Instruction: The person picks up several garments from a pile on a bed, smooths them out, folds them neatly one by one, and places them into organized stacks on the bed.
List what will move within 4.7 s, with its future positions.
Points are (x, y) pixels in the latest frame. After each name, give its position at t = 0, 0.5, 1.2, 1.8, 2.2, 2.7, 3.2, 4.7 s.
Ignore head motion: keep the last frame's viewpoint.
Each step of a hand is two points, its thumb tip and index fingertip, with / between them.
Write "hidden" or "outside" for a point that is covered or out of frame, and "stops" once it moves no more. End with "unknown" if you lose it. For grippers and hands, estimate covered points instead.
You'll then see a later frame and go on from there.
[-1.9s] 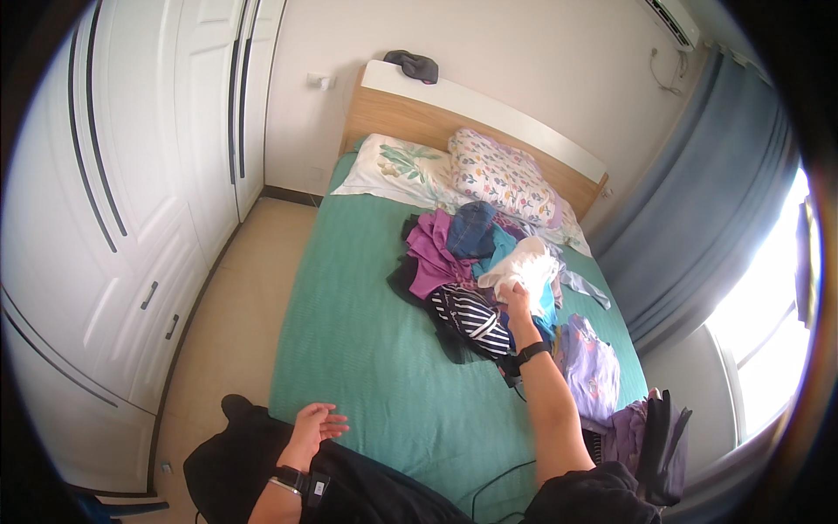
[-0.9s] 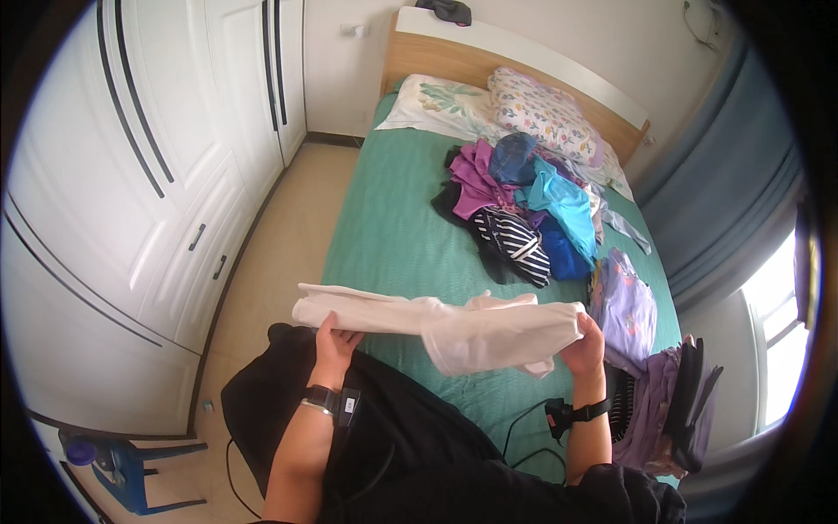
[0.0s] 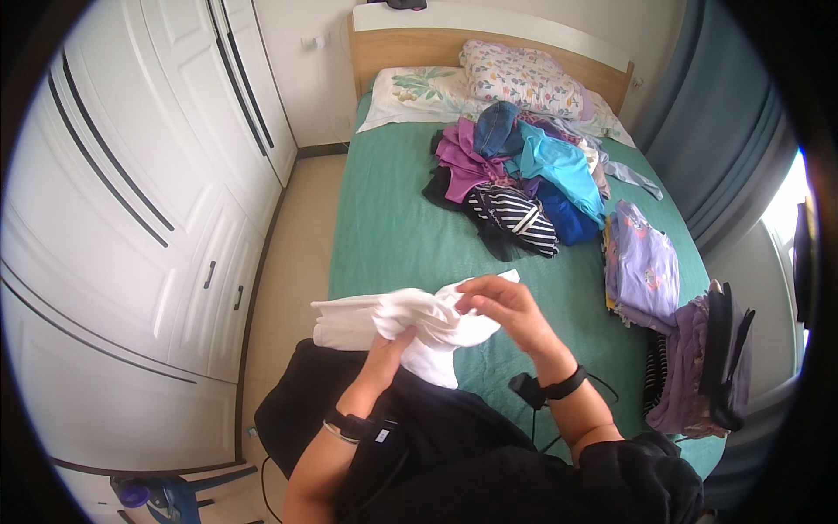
white T-shirt: (416, 324) (409, 358) (346, 291) (278, 59) (307, 15) (461, 242) (415, 283) (421, 314)
left hand: (415, 329)/(416, 310) (334, 382)/(369, 378) (241, 315)/(258, 289) unknown
right hand: (471, 308)/(458, 295) (438, 320)/(419, 308) (453, 219)/(448, 219) unknown

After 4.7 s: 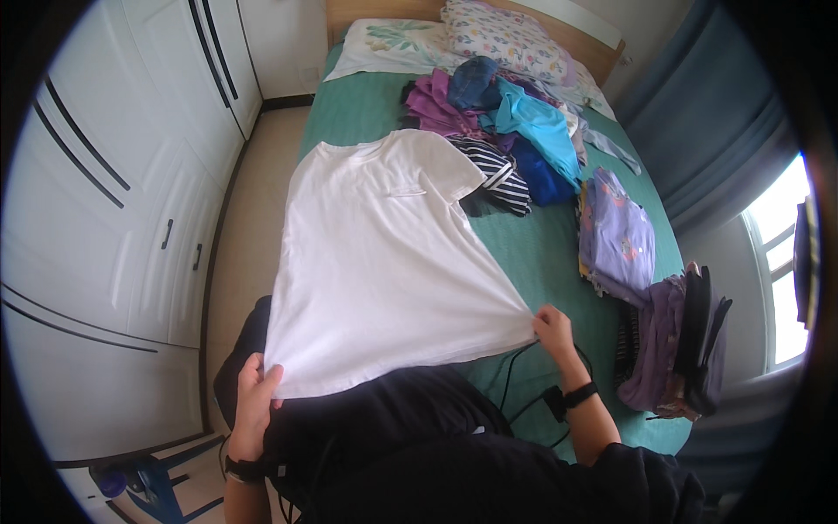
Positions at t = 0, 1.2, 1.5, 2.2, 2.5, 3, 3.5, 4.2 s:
white T-shirt: (386, 269) (398, 276) (393, 277) (406, 252) (405, 251) (423, 208) (430, 202) (427, 182)
left hand: (278, 365)/(278, 363) (291, 375)/(279, 348) (411, 386)/(417, 360) (426, 352)/(430, 328) (397, 233)/(399, 221) (415, 138)/(420, 128) (410, 119)/(410, 115) (203, 30)/(206, 27)
right hand: (528, 319)/(530, 317) (523, 336)/(520, 343) (532, 334)/(515, 334) (469, 362)/(464, 348) (470, 342)/(466, 346) (471, 322)/(465, 325) (475, 317)/(467, 327) (610, 255)/(599, 243)

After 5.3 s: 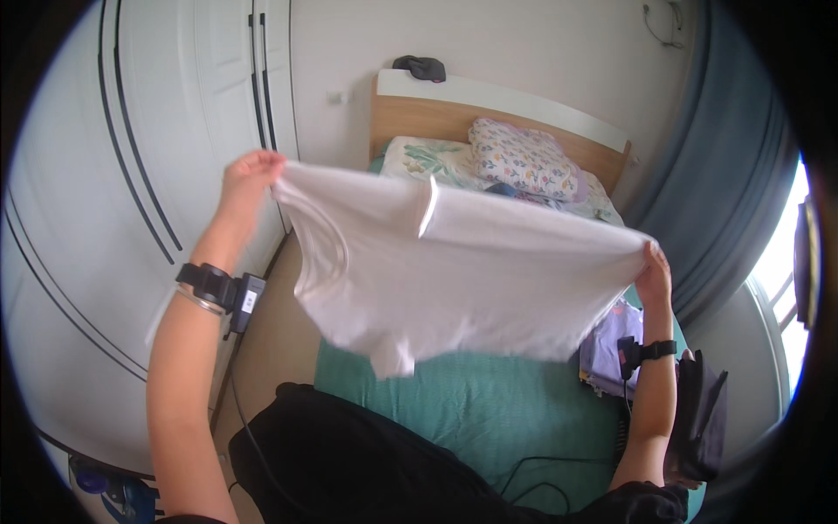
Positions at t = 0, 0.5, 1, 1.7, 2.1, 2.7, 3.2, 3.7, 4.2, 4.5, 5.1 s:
white T-shirt: (445, 269) (462, 312) (453, 346) (464, 345) (464, 341) (458, 347) (457, 341) (432, 343) (416, 339) (411, 337) (419, 341)
left hand: (282, 169)/(284, 163) (307, 332)/(309, 329) (321, 371)/(328, 370) (371, 338)/(365, 333) (413, 355)/(421, 342) (414, 379)/(417, 360) (384, 382)/(385, 352) (378, 385)/(379, 356) (363, 340)/(361, 321) (359, 340)/(361, 335) (348, 347)/(358, 345)
right hand: (648, 244)/(641, 238) (584, 364)/(582, 355) (558, 404)/(558, 401) (554, 370)/(558, 370) (501, 373)/(504, 356) (538, 389)/(548, 368) (547, 325)/(548, 314) (531, 297)/(532, 294) (405, 360)/(415, 353) (407, 361)/(410, 353) (421, 378)/(404, 369)

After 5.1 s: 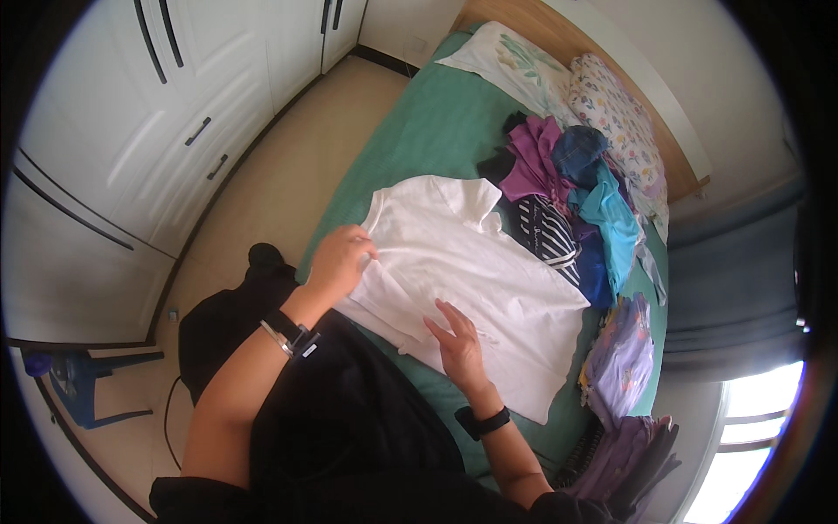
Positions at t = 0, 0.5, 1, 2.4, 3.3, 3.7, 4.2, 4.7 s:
white T-shirt: (458, 288) (469, 292) (485, 285) (501, 273) (484, 313) (475, 317) (486, 309) (487, 311)
left hand: (360, 261)/(375, 263) (397, 322)/(416, 286) (419, 263)/(426, 245) (507, 146)/(500, 149) (381, 266)/(396, 270) (398, 207)/(396, 202) (399, 201)/(399, 203) (417, 241)/(411, 220)
right hand: (442, 341)/(426, 322) (515, 360)/(537, 339) (565, 288)/(564, 283) (587, 288)/(592, 288) (576, 355)/(574, 350) (564, 364)/(562, 357) (565, 363)/(565, 357) (565, 371)/(566, 362)

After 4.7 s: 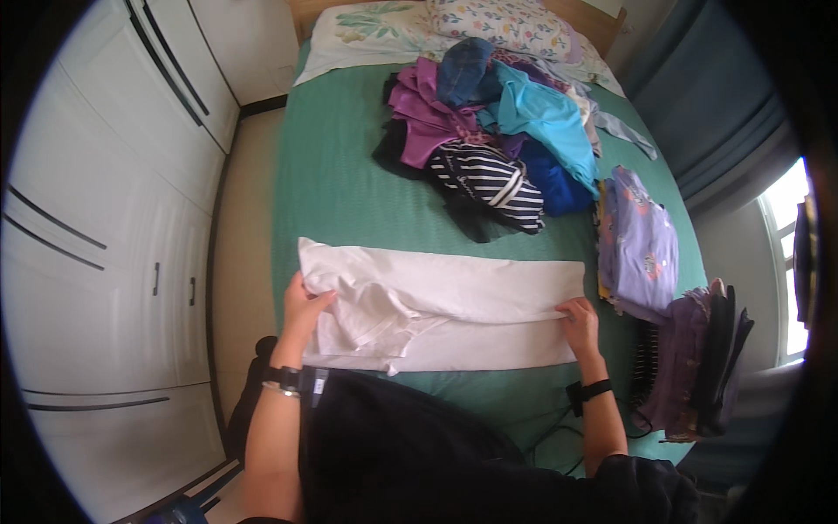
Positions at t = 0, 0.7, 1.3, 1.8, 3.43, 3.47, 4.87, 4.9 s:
white T-shirt: (439, 312) (449, 314) (430, 321) (438, 311) (405, 321) (402, 322) (414, 332) (415, 332)
left hand: (333, 291)/(320, 273) (333, 336)/(294, 283) (325, 357)/(322, 318) (367, 292)/(362, 256) (315, 305)/(308, 297) (316, 307)/(308, 295) (299, 325)/(297, 322) (299, 327)/(298, 324)
right hand: (567, 317)/(563, 309) (574, 317)/(570, 311) (441, 321)/(433, 290) (513, 290)/(524, 261) (399, 309)/(403, 276) (399, 310)/(401, 275) (448, 354)/(443, 351) (449, 353)/(444, 350)

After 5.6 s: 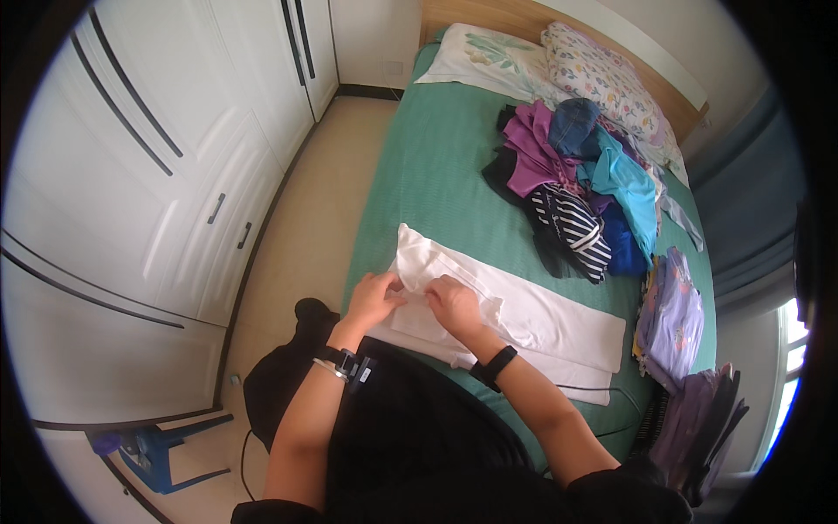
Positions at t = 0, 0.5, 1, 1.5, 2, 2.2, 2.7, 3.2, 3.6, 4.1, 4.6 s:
white T-shirt: (495, 318) (475, 322) (475, 310) (508, 322) (500, 323) (497, 324) (473, 329) (431, 303) (435, 299) (447, 303) (452, 284)
left hand: (399, 297)/(396, 289) (398, 286)/(395, 280) (418, 293)/(429, 268) (450, 322)/(458, 291) (465, 357)/(479, 326) (445, 361)/(457, 338) (396, 319)/(404, 311) (373, 300)/(376, 284) (383, 291)/(374, 268) (386, 282)/(379, 260) (445, 282)/(453, 250)
right hand: (426, 298)/(426, 292) (422, 290)/(424, 286) (441, 322)/(442, 289) (601, 361)/(614, 345) (613, 360)/(608, 360) (606, 364)/(606, 358) (559, 314)/(561, 307) (426, 352)/(424, 329) (481, 316)/(479, 298) (509, 273)/(509, 268) (457, 302)/(462, 268)

